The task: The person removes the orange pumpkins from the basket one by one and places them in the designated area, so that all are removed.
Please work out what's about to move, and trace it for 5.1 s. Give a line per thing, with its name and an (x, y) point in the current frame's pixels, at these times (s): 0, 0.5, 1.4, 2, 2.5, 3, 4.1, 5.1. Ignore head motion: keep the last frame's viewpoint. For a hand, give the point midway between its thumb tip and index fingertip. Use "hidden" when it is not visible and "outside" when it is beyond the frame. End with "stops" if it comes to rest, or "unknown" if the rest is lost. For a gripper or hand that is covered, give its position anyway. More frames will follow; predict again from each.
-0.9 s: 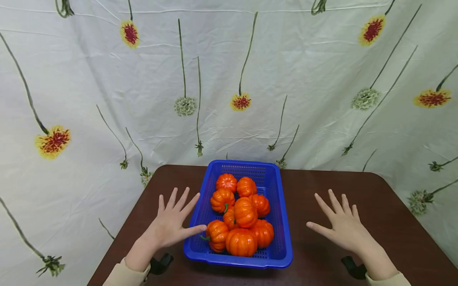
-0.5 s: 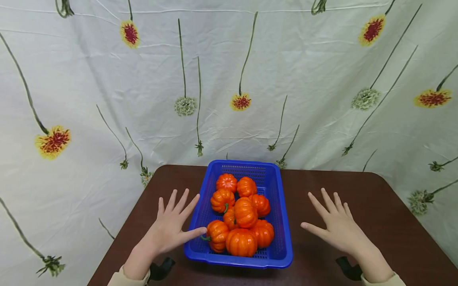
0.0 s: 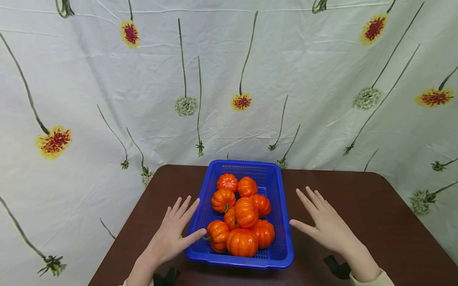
small orange pumpkin: (246, 212) (246, 212) (246, 212) (246, 212) (246, 213) (248, 213) (272, 207) (300, 194)
right hand: (284, 205) (269, 201) (250, 205) (243, 207) (239, 210) (240, 210) (266, 205) (296, 195)

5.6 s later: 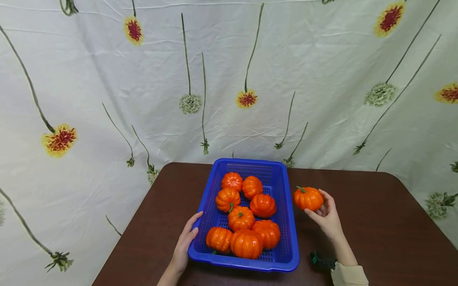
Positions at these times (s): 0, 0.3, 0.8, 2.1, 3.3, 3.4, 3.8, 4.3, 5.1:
right hand: (303, 200) (301, 204) (298, 204) (303, 200) (281, 201) (277, 204) (260, 216) (241, 226) (232, 235)

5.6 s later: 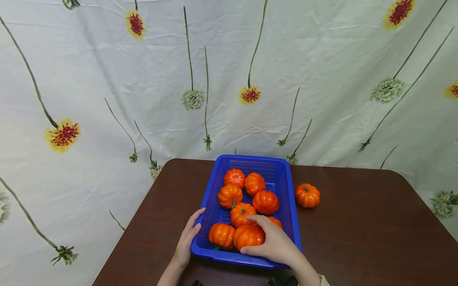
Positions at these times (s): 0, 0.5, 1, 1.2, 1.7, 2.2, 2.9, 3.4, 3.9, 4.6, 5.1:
small orange pumpkin: (249, 238) (258, 227) (278, 213) (286, 208) (309, 200) (325, 197) (337, 195) (340, 200) (339, 205) (336, 201) (334, 199)
right hand: (234, 232) (243, 220) (266, 206) (274, 201) (299, 190) (316, 186) (331, 189) (335, 195) (335, 203) (331, 204) (329, 201)

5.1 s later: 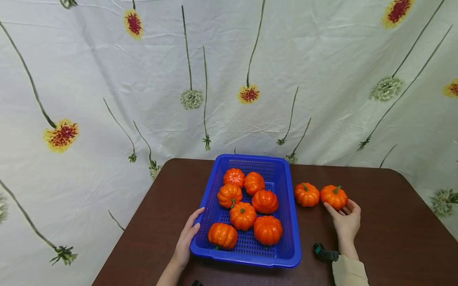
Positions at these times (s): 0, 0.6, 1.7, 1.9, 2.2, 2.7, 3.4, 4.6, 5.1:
small orange pumpkin: (268, 230) (268, 230) (268, 230) (268, 230) (268, 230) (267, 237) (268, 243) (264, 220) (279, 208)
right hand: (329, 200) (328, 190) (258, 211) (252, 216) (249, 221) (249, 230) (254, 238) (257, 210) (274, 202)

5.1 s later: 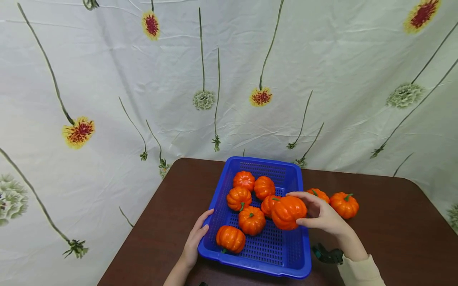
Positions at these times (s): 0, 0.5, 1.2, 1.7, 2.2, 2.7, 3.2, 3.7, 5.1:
small orange pumpkin: (288, 213) (306, 206) (336, 203) (353, 202) (368, 206) (376, 212) (374, 216) (374, 215) (374, 211)
right hand: (283, 207) (302, 204) (334, 202) (348, 200) (362, 204) (371, 211) (371, 215) (369, 216) (364, 199)

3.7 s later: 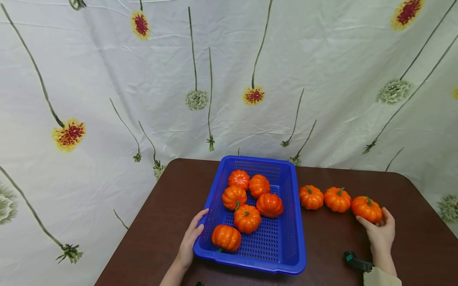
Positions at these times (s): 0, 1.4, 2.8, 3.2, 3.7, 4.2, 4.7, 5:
small orange pumpkin: (270, 205) (270, 205) (270, 205) (270, 205) (268, 206) (269, 207) (272, 199) (279, 194)
right hand: (362, 211) (357, 194) (264, 193) (258, 196) (257, 199) (257, 202) (262, 195) (274, 190)

